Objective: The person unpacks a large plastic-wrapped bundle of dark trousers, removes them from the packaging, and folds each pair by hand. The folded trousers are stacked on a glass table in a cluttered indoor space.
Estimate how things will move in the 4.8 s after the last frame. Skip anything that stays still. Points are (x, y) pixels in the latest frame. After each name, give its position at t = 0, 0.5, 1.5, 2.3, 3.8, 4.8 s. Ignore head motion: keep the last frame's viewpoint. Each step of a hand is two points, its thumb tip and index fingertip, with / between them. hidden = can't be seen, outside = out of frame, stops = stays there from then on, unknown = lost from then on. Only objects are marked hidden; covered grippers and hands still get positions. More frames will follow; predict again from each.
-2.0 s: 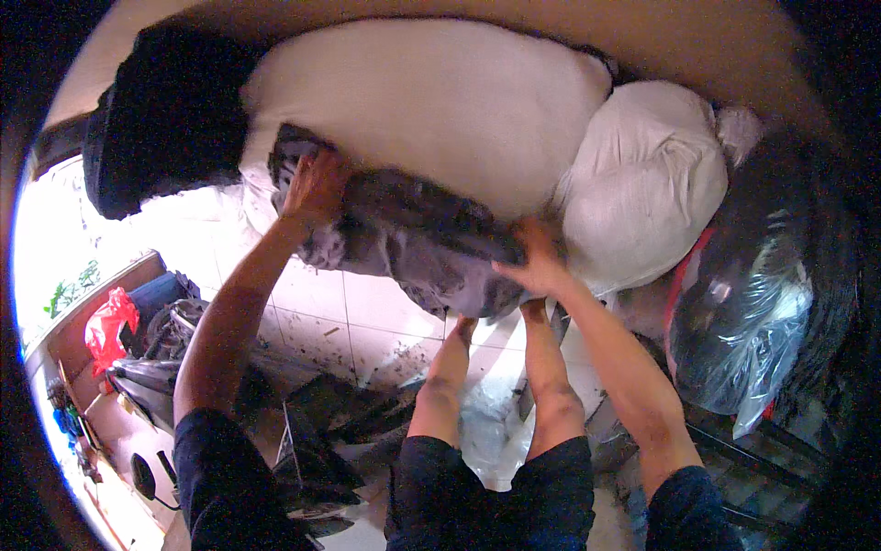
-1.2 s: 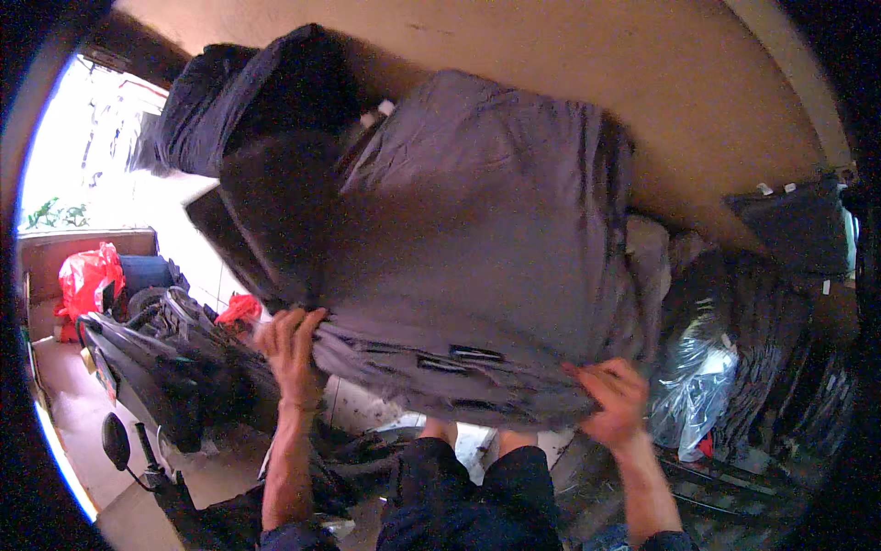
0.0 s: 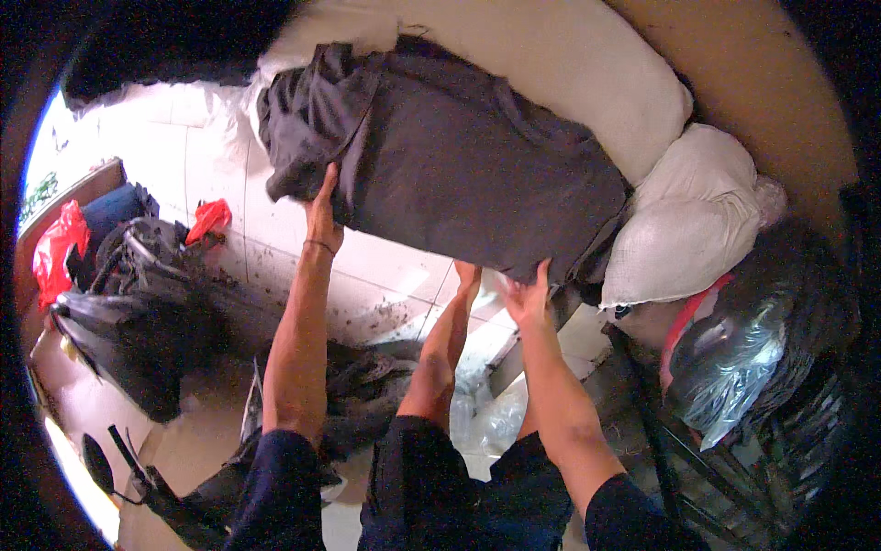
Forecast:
bunch of dark grey garments: (454, 165) (519, 62) (533, 104) stops
bunch of dark grey garments: hidden hidden (849, 358) (849, 358) (824, 393) (819, 383)
right hand: (536, 261)/(520, 259) (825, 267)/(794, 223) (794, 391)/(791, 383) (772, 401)/(770, 401) (775, 399)/(780, 395) (786, 387)/(780, 386)

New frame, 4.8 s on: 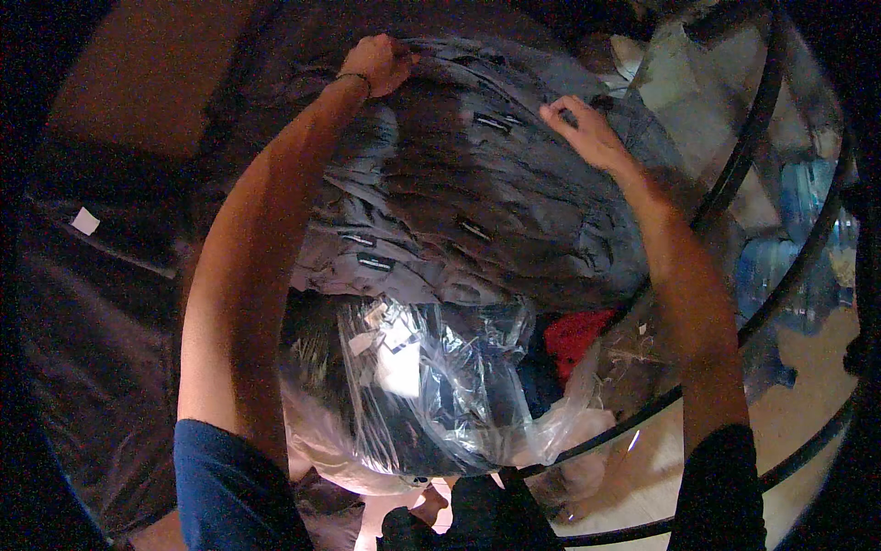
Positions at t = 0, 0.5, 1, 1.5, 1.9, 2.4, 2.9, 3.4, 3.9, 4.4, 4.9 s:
bunch of dark grey garments: (468, 58) (481, 50) (495, 22) (491, 62) (496, 26) (489, 55) (493, 42) (503, 25) (482, 63) (499, 46) (500, 62)
left hand: (417, 66)/(398, 60) (409, 68)/(395, 65) (400, 12)/outside (402, 77)/(399, 66) (396, 30)/(421, 4) (415, 92)/(413, 72) (427, 72)/(410, 62) (399, 41)/(423, 22) (404, 92)/(422, 78) (399, 64)/(428, 46) (429, 105)/(423, 83)
right hand: (545, 112)/(555, 111) (562, 86)/(568, 92) (574, 68)/(581, 69) (555, 125)/(561, 124) (594, 62)/(603, 59) (541, 125)/(545, 118) (563, 76)/(568, 77) (609, 59)/(621, 53) (551, 118)/(553, 107) (592, 119)/(585, 112) (562, 115)/(568, 116)

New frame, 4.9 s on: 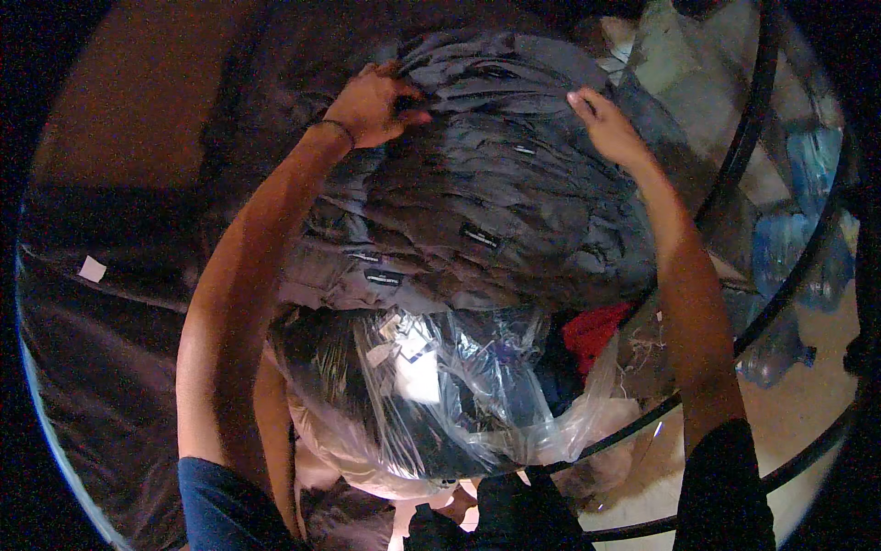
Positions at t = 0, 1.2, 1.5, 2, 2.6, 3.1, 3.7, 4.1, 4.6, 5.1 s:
bunch of dark grey garments: (489, 62) (514, 24) (492, 71) (495, 69) (521, 27) (496, 75) (486, 42) (457, 195) (440, 413) (434, 293)
left hand: (422, 110)/(414, 88) (423, 34)/(425, 17) (411, 124)/(425, 107) (422, 122)/(424, 106) (418, 39)/(427, 17) (417, 117)/(418, 94) (378, 73)/(393, 40) (304, 313)/(315, 257) (305, 548)/(316, 535) (384, 394)/(361, 364)
right hand: (559, 107)/(566, 107) (621, 61)/(620, 60) (565, 148)/(569, 135) (565, 128)/(572, 123) (603, 96)/(604, 75) (566, 142)/(573, 126) (601, 118)/(625, 80) (582, 364)/(607, 303) (588, 550)/(587, 513) (504, 403)/(505, 386)

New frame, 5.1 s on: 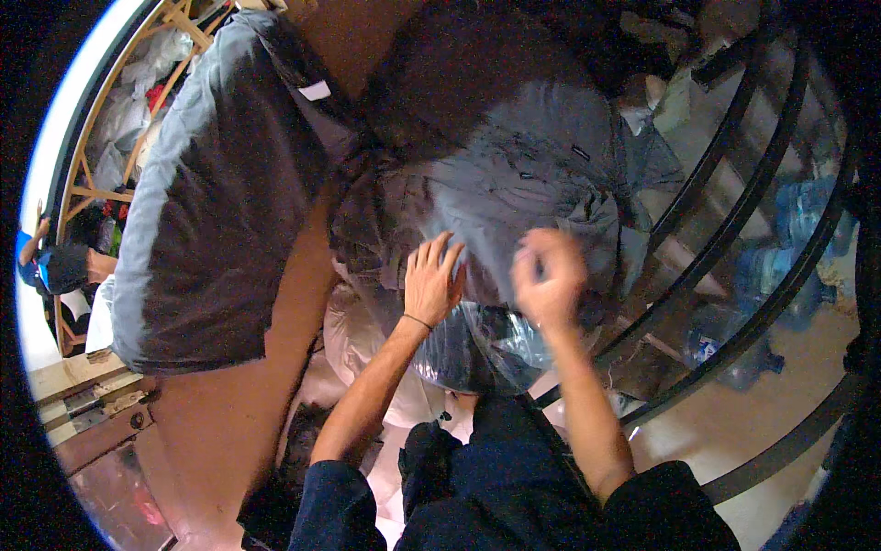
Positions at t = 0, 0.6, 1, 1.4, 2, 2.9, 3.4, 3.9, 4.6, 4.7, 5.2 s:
bunch of dark grey garments: (496, 220) (505, 243) (405, 342) (374, 500) (278, 481) (330, 459) stops
bunch of dark grey garments: hidden hidden (440, 176) (440, 176) (440, 176) (440, 176) (440, 176) (574, 111) (592, 98) (588, 99) (580, 108)
left hand: (453, 266)/(447, 236) (406, 248)/(393, 274) (347, 426)/(341, 406) (338, 538)/(341, 528) (286, 542)/(282, 533) (371, 449)/(370, 447) (433, 217)/(432, 212) (547, 132)/(545, 121) (532, 92)/(543, 82) (529, 99)/(538, 92) (531, 125)/(537, 107)
right hand: (544, 253)/(546, 242) (561, 308)/(569, 316) (572, 305)/(554, 301) (419, 442)/(421, 427) (321, 451)/(311, 445) (555, 280)/(553, 274) (594, 166)/(598, 154) (592, 165)/(590, 157) (622, 139)/(617, 131) (610, 150)/(603, 144) (605, 140)/(609, 136)

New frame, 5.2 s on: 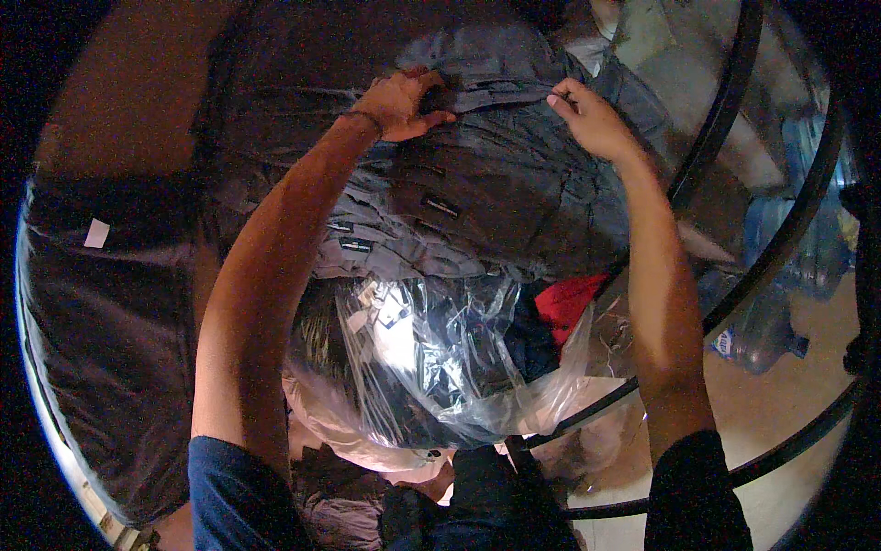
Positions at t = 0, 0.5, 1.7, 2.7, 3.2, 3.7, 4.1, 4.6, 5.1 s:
bunch of dark grey garments: (482, 66) (481, 67) (481, 44) (467, 69) (464, 57) (464, 70) (449, 74) (445, 56) (421, 58)
left hand: (429, 106)/(434, 77) (417, 116)/(425, 97) (399, 71)/(428, 61) (398, 122)/(414, 103) (398, 77)/(412, 65) (389, 126)/(418, 103) (404, 131)/(408, 105) (382, 91)/(409, 79) (355, 102)/(380, 77)
right hand: (550, 101)/(556, 91) (524, 142)/(529, 136) (564, 100)/(547, 86) (517, 148)/(510, 131) (521, 121)/(525, 108) (542, 141)/(524, 134) (517, 123)/(527, 112) (523, 131)/(510, 112) (526, 92)/(523, 84)

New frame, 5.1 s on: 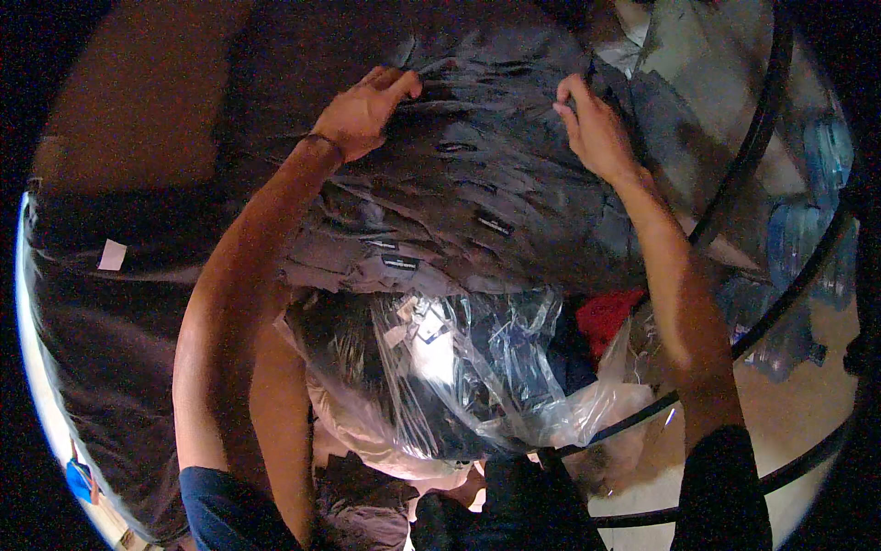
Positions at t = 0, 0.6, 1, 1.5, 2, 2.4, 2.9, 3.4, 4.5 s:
bunch of dark grey garments: (489, 69) (470, 68) (477, 55) (476, 88) (473, 74) (477, 103) (478, 81) (474, 83) (399, 427)
left hand: (393, 109)/(420, 82) (382, 109)/(404, 73) (380, 80)/(410, 56) (358, 125)/(392, 101) (361, 134)/(386, 91) (349, 143)/(380, 110) (378, 142)/(380, 109) (381, 121)/(380, 86) (243, 482)/(226, 445)
right hand: (570, 101)/(567, 94) (539, 135)/(535, 121) (554, 102)/(556, 89) (556, 161)/(548, 148) (563, 109)/(570, 99) (578, 177)/(557, 159) (567, 121)/(570, 111) (551, 132)/(562, 105) (596, 496)/(595, 456)

